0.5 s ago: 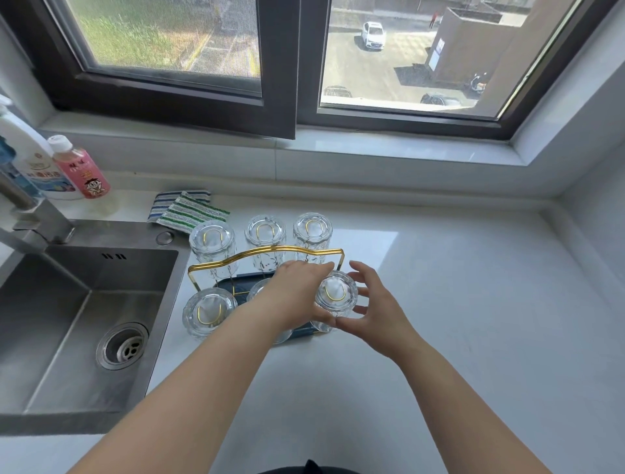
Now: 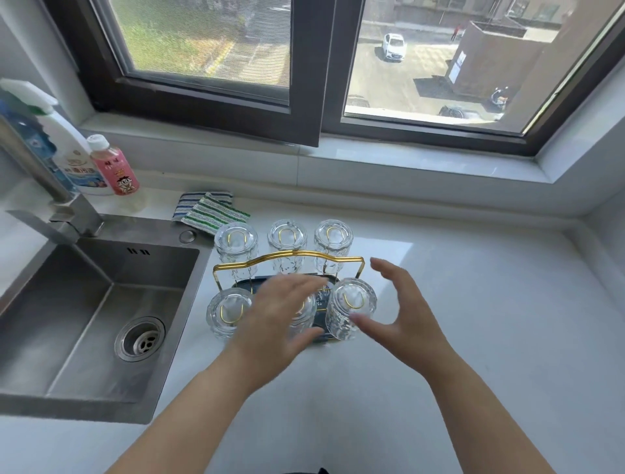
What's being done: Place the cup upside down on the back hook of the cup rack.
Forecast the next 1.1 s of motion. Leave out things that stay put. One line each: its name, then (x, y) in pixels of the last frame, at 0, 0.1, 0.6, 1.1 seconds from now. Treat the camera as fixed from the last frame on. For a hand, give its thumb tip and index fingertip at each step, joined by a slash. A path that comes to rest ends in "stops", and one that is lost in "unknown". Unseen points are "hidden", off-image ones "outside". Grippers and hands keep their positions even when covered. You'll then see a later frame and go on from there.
left hand: (315, 325)/(310, 272) (258, 318)/(229, 268) (246, 342)/(229, 295) (243, 347)/(227, 289)
right hand: (344, 316)/(362, 261) (314, 314)/(324, 264) (222, 337)/(231, 265) (233, 335)/(242, 274)

